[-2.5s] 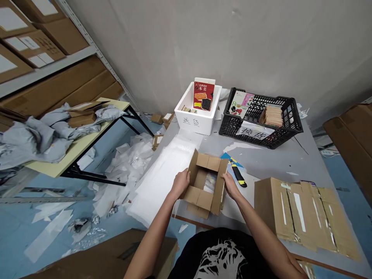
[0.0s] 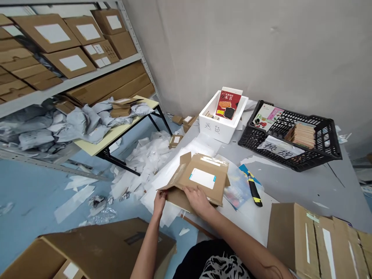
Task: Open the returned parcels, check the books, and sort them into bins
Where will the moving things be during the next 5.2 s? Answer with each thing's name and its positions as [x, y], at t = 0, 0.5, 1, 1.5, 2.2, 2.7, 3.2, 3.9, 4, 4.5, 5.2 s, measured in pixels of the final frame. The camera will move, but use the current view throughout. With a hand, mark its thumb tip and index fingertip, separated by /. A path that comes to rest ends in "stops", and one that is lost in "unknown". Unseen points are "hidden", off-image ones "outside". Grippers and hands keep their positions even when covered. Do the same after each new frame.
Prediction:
cardboard box with blue-edged label: [196, 181] [200, 189] [197, 188] [177, 171] [177, 177] [183, 173] stops
taped cardboard box with yellow-marked label: [302, 242] [302, 242] [302, 242] [302, 242] [302, 242] [302, 242] [305, 234] [295, 228] [293, 228] [292, 233] [242, 209]
black and yellow utility knife: [254, 191] [254, 191] [254, 191] [254, 191] [254, 191] [254, 191] [254, 191] [254, 191] [254, 191] [254, 191] [252, 179]
left hand: [163, 191]/[164, 190] [183, 182]/[175, 178] [177, 181]/[173, 180] [160, 188]/[157, 190] [171, 196]/[161, 198] [225, 196]/[220, 190] unknown
right hand: [189, 195]/[183, 189] [201, 212]/[198, 205] [222, 195]/[225, 193] [212, 168]/[212, 168] [225, 194]/[223, 192] [321, 236]/[321, 228] [320, 255]/[325, 244] [318, 248]/[308, 233] [318, 248]/[303, 232] [330, 240]/[312, 237] [251, 187]/[251, 181]

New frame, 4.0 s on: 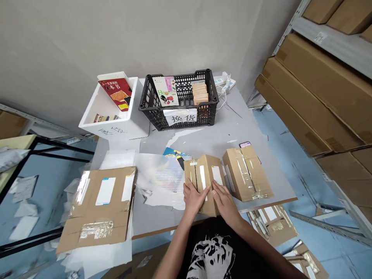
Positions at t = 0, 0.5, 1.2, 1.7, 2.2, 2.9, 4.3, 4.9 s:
taped cardboard box with yellow-marked label: [205, 184] [199, 192] [161, 200] [159, 200] [157, 202] [157, 202] [154, 205] [154, 205]
black and yellow utility knife: [181, 161] [181, 161] [180, 159] [185, 175] [164, 184] [167, 182] [158, 188] [158, 189]
left hand: [208, 186]/[188, 178] [200, 195]/[179, 179] [170, 219]/[153, 202] [168, 221]/[151, 204] [169, 220]/[152, 203] [168, 219]/[153, 202] [166, 223]/[148, 209] [167, 223]/[149, 208]
right hand: [213, 191]/[209, 182] [217, 180]/[211, 184] [181, 166]/[180, 160] [175, 172]/[174, 172] [173, 183]/[160, 180] [178, 182]/[162, 178] [169, 190]/[155, 184] [168, 189]/[154, 187]

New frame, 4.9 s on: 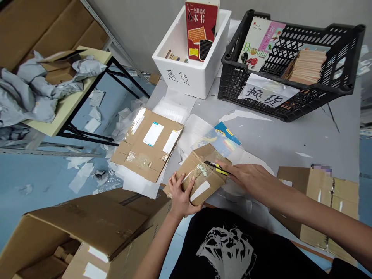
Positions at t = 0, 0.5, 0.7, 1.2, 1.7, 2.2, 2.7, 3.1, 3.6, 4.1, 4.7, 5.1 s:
taped cardboard box with yellow-marked label: [198, 175] [198, 175] [199, 175] [200, 171] [213, 165] [211, 163] [211, 163] [211, 165] [211, 165] [214, 167] [222, 170] [224, 157]
black and yellow utility knife: [219, 168] [223, 172] [225, 175] [241, 174] [227, 154] [221, 155] [213, 179] [207, 204] [243, 214] [245, 212] [261, 215] [273, 197]
left hand: [202, 198]/[196, 177] [201, 198]/[196, 176] [201, 198]/[196, 177] [205, 192]/[197, 171] [207, 165]/[209, 153] [201, 164]/[208, 153] [202, 165]/[207, 153] [201, 166]/[207, 154] [206, 173]/[221, 177] [214, 179]/[227, 177] [212, 190]/[242, 189] [217, 176]/[232, 145]
right hand: [232, 176]/[215, 163] [238, 181]/[222, 167] [240, 183]/[224, 169] [255, 185]/[242, 165] [230, 163]/[229, 143] [218, 163]/[217, 143] [210, 188]/[211, 168] [206, 226]/[206, 198] [242, 236]/[253, 212] [246, 217]/[255, 201] [264, 215]/[273, 199] [275, 208]/[282, 183]

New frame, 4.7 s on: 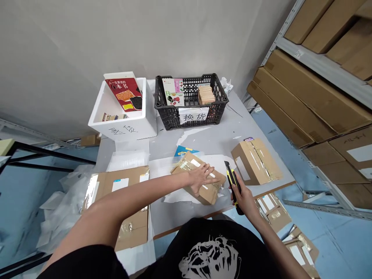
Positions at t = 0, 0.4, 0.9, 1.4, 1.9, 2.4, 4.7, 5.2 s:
taped cardboard box with yellow-marked label: [198, 177] [192, 166] [189, 166] [189, 168] [187, 168] [187, 170] [194, 177] [192, 175]
black and yellow utility knife: [233, 185] [226, 167] [196, 161] [196, 162] [195, 164] [197, 172] [206, 149] [206, 149]
left hand: [201, 197]/[218, 180] [196, 183]/[192, 156] [196, 183]/[184, 159] [196, 184]/[185, 160] [195, 185]/[182, 161] [195, 187]/[183, 164] [183, 171]/[184, 162] [179, 172]/[178, 165]
right hand: [232, 183]/[233, 172] [229, 173]/[225, 159] [206, 168]/[198, 156] [208, 172]/[200, 159] [205, 173]/[197, 161] [210, 182]/[201, 169] [198, 172]/[215, 160] [193, 171]/[214, 159]

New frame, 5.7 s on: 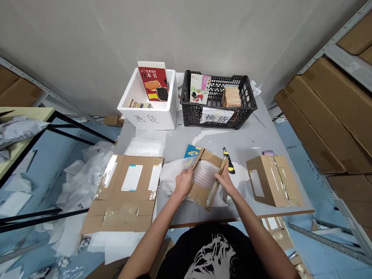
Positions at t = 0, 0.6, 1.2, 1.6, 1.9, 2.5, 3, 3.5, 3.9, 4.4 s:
taped cardboard box with yellow-marked label: [205, 178] [206, 180] [205, 181] [205, 178] [204, 174] [211, 168] [212, 171] [209, 167] stops
white foam wrapping sheet: [205, 174] [205, 174] [205, 174] [206, 182] [203, 172] [186, 125] [192, 146] [192, 146] [196, 130] [188, 143]
orange books in foam wrap: hidden hidden hidden hidden hidden hidden [216, 198] [208, 192] stops
left hand: [191, 172]/[192, 166] [207, 190]/[204, 189] [193, 196]/[189, 199] [187, 194]/[186, 192] [174, 183]/[172, 178] [183, 172]/[186, 162] [189, 183]/[189, 171] [189, 151]/[182, 136] [189, 133]/[187, 128] [182, 152]/[178, 147]
right hand: [216, 174]/[225, 162] [221, 167]/[216, 158] [208, 166]/[212, 150] [215, 160]/[212, 155] [230, 154]/[225, 156] [228, 161]/[227, 162] [233, 159]/[233, 163] [224, 166]/[228, 162] [225, 168]/[229, 165] [225, 164]/[231, 161]

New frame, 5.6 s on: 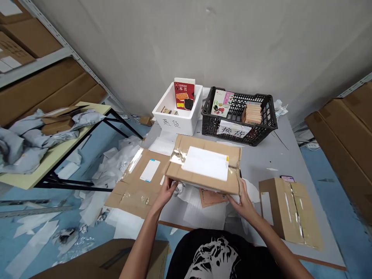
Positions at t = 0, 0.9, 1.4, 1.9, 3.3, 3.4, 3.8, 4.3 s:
taped cardboard box with yellow-marked label: [204, 166] [206, 182] [208, 174] [208, 171] [209, 170] [209, 171] [212, 172] [213, 172]
black and yellow utility knife: hidden [239, 173] [238, 172] [239, 154] [218, 161] [218, 161] [225, 165] hidden
left hand: [178, 180]/[175, 168] [188, 186]/[180, 181] [195, 182]/[184, 175] [198, 168]/[187, 166] [199, 168]/[189, 164] stops
right hand: [228, 195]/[233, 176] [238, 179]/[243, 172] [238, 182]/[241, 177] [239, 162]/[236, 153] [225, 162]/[214, 159] [226, 162]/[214, 160] [231, 166]/[223, 162] unknown

